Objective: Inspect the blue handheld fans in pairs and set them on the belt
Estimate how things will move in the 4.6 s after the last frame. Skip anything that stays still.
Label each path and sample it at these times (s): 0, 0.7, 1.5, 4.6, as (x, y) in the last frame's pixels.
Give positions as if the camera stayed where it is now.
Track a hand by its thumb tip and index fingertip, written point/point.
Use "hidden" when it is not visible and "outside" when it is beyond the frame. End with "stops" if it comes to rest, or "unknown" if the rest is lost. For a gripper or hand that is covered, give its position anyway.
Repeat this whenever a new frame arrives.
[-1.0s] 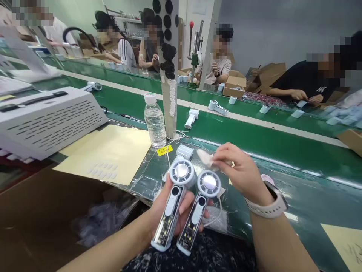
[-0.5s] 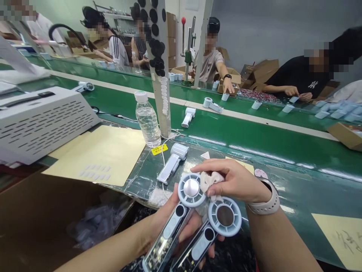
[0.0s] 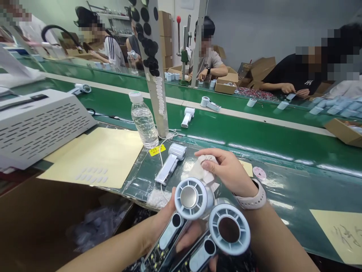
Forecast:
light blue handheld fan: (178, 197) (181, 170) (194, 180) (158, 168)
light blue handheld fan: (206, 203) (205, 168) (224, 185) (303, 206)
white wiping cloth: (204, 168) (218, 146) stops
right hand: (201, 162)/(195, 157) (209, 186)/(203, 173) (230, 187)/(217, 179) (252, 198)/(245, 188)

